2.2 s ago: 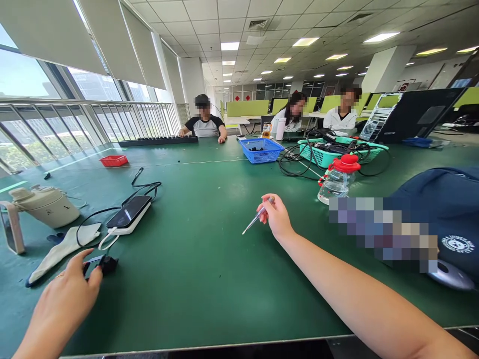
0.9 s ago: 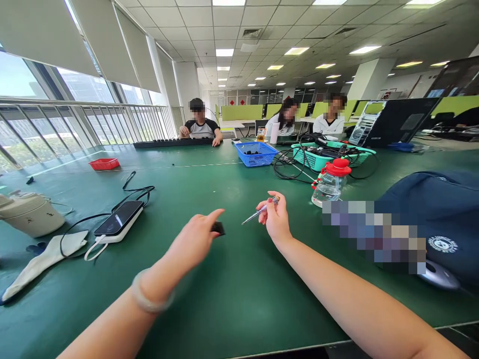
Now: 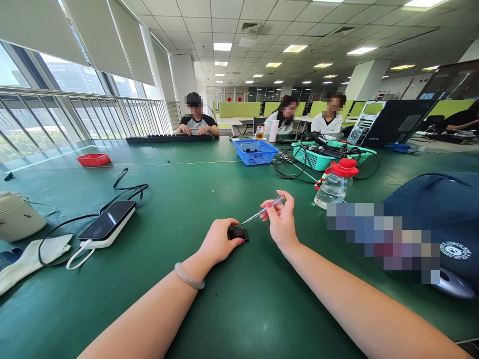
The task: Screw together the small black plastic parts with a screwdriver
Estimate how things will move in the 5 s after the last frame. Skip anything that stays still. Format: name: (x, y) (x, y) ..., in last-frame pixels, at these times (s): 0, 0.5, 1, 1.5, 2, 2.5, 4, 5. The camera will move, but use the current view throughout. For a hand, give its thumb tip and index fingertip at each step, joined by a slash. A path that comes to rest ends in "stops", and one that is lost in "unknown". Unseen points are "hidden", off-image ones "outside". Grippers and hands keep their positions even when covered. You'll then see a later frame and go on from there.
small silver screwdriver: (263, 210) (260, 213) (259, 215) (257, 216) (254, 217) (254, 218) (258, 210) (258, 211)
right hand: (266, 201)/(275, 193) (261, 209)/(266, 197) (260, 211)/(266, 198) (256, 215)/(264, 201) (253, 218)/(256, 201) (254, 219)/(259, 201) (262, 204)/(266, 189) (261, 202)/(266, 191)

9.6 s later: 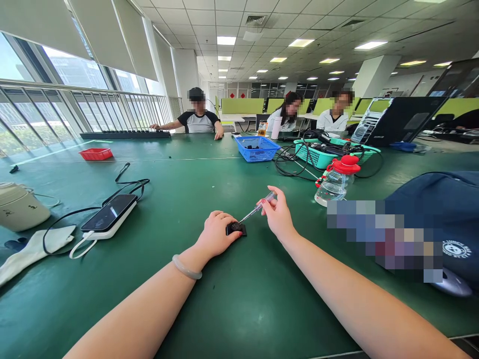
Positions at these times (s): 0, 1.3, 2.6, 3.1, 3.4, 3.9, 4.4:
right hand: (261, 198)/(266, 188) (258, 199)/(263, 186) (264, 194)/(264, 184) (264, 192)/(260, 197) (264, 192)/(260, 199) (263, 193)/(260, 195) (262, 194)/(263, 202)

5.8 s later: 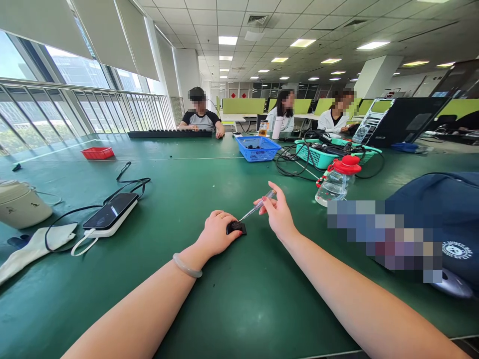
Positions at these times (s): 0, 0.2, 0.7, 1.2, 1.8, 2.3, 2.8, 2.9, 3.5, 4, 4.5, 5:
right hand: (262, 195)/(266, 184) (260, 196)/(265, 184) (258, 197)/(265, 184) (258, 198)/(265, 185) (258, 198)/(265, 190) (257, 201)/(264, 193) (255, 202)/(262, 194) (256, 202)/(263, 196) (258, 200)/(265, 198) (259, 198)/(266, 195) stops

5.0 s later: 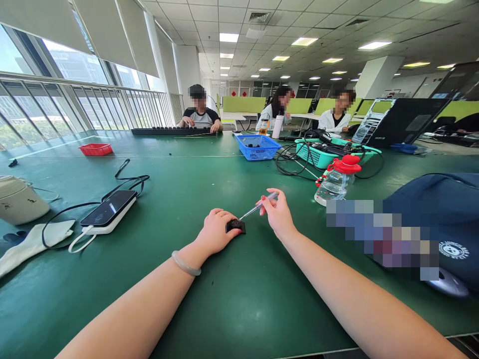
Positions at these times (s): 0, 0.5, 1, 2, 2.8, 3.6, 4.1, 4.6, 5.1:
small silver screwdriver: (258, 206) (257, 207) (255, 209) (258, 217) (252, 211) (257, 210) (246, 215) (252, 212) (260, 205)
small black plastic bracket: (241, 226) (241, 227) (241, 227) (245, 234) stops
left hand: (238, 230)/(238, 223) (238, 230)/(238, 223) (238, 230)/(238, 223) (234, 228)/(236, 220) (233, 228)/(237, 214) (237, 231)/(241, 218) (237, 229)/(242, 224) (236, 228)/(242, 217) (226, 218)/(237, 206)
right hand: (260, 194)/(266, 192) (258, 196)/(265, 194) (257, 198)/(263, 196) (258, 201)/(261, 198) (249, 209)/(251, 197) (254, 209)/(258, 198) (240, 221)/(239, 212) (250, 213)/(247, 201) (260, 206)/(264, 196)

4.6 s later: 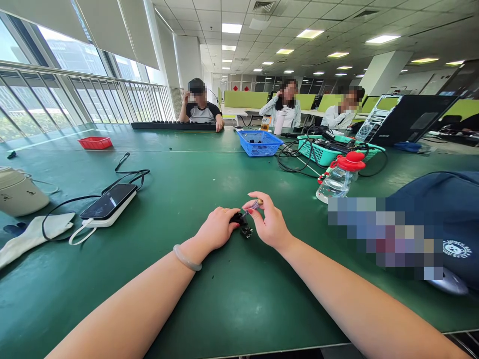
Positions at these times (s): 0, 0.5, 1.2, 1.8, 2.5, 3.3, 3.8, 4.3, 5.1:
small silver screwdriver: (253, 207) (262, 201) (269, 195) (269, 196) (265, 199) (264, 201) (262, 201) stops
flat black plastic plate: (237, 218) (236, 218) (237, 222) (226, 241) (84, 242) (91, 243) (79, 252) (63, 259) (104, 245)
small black plastic bracket: (246, 231) (246, 231) (246, 232) (232, 249) (103, 240) (104, 242) (97, 250) (97, 250) (118, 244)
left hand: (236, 224)/(242, 212) (226, 213)/(237, 201) (245, 225)/(244, 209) (236, 256)/(234, 249) (85, 244)/(92, 234) (95, 232)/(106, 231) (78, 253)/(77, 258) (62, 257)/(60, 252) (116, 241)/(117, 240)
right hand: (251, 208)/(248, 197) (261, 202)/(265, 191) (272, 190)/(277, 184) (271, 190)/(276, 184) (267, 191)/(272, 184) (265, 191)/(270, 185) stops

